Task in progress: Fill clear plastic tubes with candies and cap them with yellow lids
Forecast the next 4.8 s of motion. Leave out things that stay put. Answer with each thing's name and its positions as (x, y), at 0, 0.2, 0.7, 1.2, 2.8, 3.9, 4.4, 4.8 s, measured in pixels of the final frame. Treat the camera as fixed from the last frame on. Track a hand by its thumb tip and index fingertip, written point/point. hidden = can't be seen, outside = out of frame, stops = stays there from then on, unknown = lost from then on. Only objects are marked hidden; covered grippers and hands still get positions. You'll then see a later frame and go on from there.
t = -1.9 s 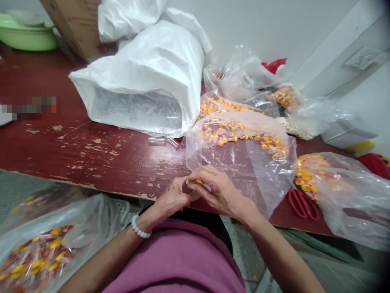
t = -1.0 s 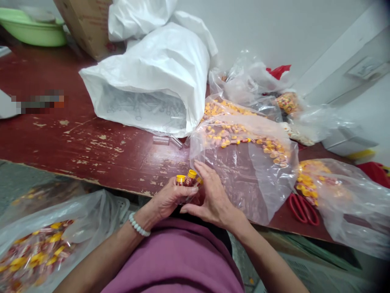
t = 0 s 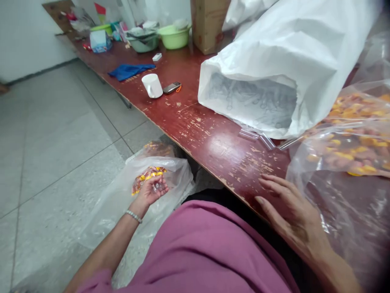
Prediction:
bunch of clear tubes with yellow lids: (162, 178) (151, 176) hidden hidden hidden hidden hidden hidden
clear plastic bag of filled tubes: (149, 195) (149, 195) (145, 191) (138, 185) (151, 171) (159, 158) stops
right hand: (259, 197)/(258, 181) (251, 200)/(247, 187) (240, 201)/(235, 190) (239, 202)/(234, 190) (242, 200)/(236, 191) (283, 147)/(277, 134) (285, 165)/(277, 157) (289, 170)/(295, 153)

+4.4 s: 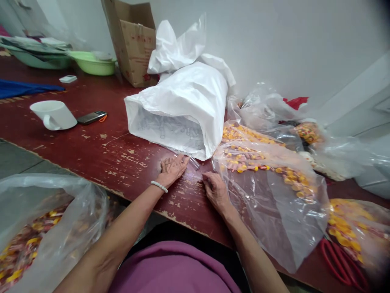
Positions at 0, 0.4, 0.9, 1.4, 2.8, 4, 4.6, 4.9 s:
bunch of clear plastic tubes: (189, 161) (189, 161) (193, 159) (206, 181) (197, 180) (202, 188) stops
yellow lid with pink candy: hidden hidden hidden hidden (246, 182) (215, 186) (212, 183) (213, 181)
left hand: (189, 160)/(185, 160) (186, 159)/(182, 149) (198, 164)/(194, 163) (208, 190)/(211, 173) (208, 190)/(209, 176) (211, 204)/(215, 189) (210, 200)/(213, 188) (213, 196)/(211, 190)
right hand: (208, 180)/(202, 175) (212, 182)/(212, 169) (214, 181)/(212, 168) (210, 183)/(214, 176) (245, 184)/(247, 179) (224, 195)/(212, 182) (236, 192)/(226, 179) (248, 183)/(249, 180)

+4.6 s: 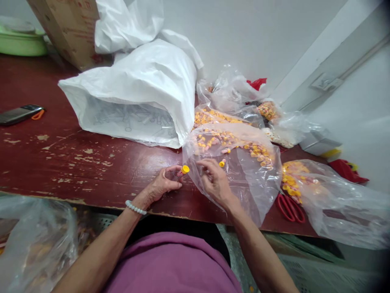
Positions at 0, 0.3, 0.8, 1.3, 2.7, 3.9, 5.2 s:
bunch of clear plastic tubes: (176, 174) (176, 174) (178, 175) (179, 175) (182, 175) (173, 187) (164, 201)
yellow lid with pink candy: (222, 164) (224, 163) (197, 170) (189, 169) hidden hidden hidden
left hand: (185, 186)/(187, 173) (186, 181)/(185, 176) (188, 186)/(189, 172) (188, 187)/(190, 173) (187, 187)/(187, 181) (182, 191)/(184, 185) (176, 209)/(177, 199)
right hand: (209, 172)/(198, 163) (221, 163)/(222, 160) (195, 173)/(189, 166) (192, 182)/(181, 175) (180, 175)/(175, 168) (171, 207)/(181, 165) (162, 220)/(155, 193)

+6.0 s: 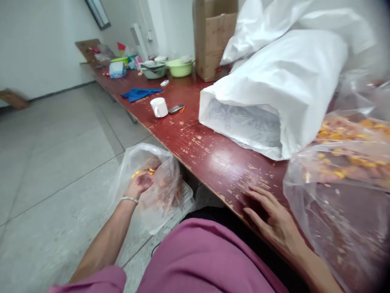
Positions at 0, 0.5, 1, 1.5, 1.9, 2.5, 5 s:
bunch of clear plastic tubes: hidden hidden hidden (264, 167) (264, 193) (264, 193) (270, 202)
left hand: (150, 168)/(154, 170) (163, 155)/(156, 152) (263, 138)/(258, 134) (260, 166)/(258, 159) (257, 199)/(262, 192) (272, 210)/(274, 186) (287, 210)/(280, 206)
right hand: (248, 207)/(245, 192) (250, 201)/(244, 192) (258, 196)/(252, 190) (265, 188)/(273, 174) (261, 197)/(270, 184) (283, 203)/(276, 190) unknown

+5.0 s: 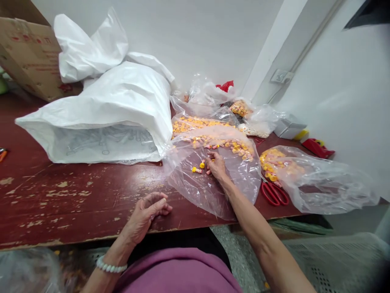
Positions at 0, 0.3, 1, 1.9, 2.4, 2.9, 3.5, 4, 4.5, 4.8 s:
bunch of clear plastic tubes: (156, 203) (162, 206) (168, 205) (165, 202) (179, 205) (180, 214) (152, 213) outside hidden hidden
yellow lid with pink candy: hidden hidden (208, 178) (212, 170) (183, 200) hidden hidden hidden hidden hidden
left hand: (166, 201)/(166, 199) (174, 202)/(174, 199) (182, 206)/(179, 209) (177, 202)/(174, 200) (183, 208)/(182, 211) (185, 219)/(185, 219) (164, 224)/(165, 216) outside outside (109, 172)/(116, 166)

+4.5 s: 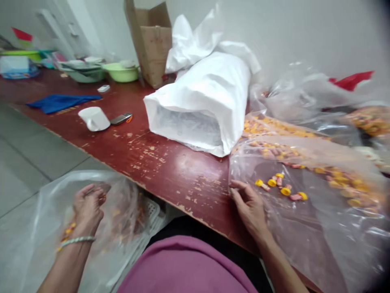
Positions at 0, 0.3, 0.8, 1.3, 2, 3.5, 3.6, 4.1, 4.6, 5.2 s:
bunch of clear plastic tubes: hidden hidden hidden (206, 144) (213, 178) (216, 180) (213, 180) (218, 187) (233, 201) (231, 198)
yellow lid with pink candy: (299, 196) (299, 196) (299, 196) (299, 196) (299, 196) (299, 196) (299, 196) (299, 196) (255, 204) (241, 197)
left hand: (115, 182)/(106, 178) (186, 150)/(191, 146) (225, 141)/(224, 136) (209, 150)/(210, 144) (220, 187)/(210, 175) (220, 193)/(223, 171) (222, 194)/(223, 176) (228, 192)/(227, 183) (243, 213)/(244, 205) (246, 214)/(240, 203)
right hand: (235, 189)/(233, 182) (234, 191)/(231, 184) (236, 189)/(230, 183) (236, 190)/(231, 184) (218, 186)/(221, 172) (219, 191)/(217, 181) (215, 193)/(214, 181) (308, 200)/(299, 192) (262, 212)/(252, 200) (282, 182)/(280, 176)

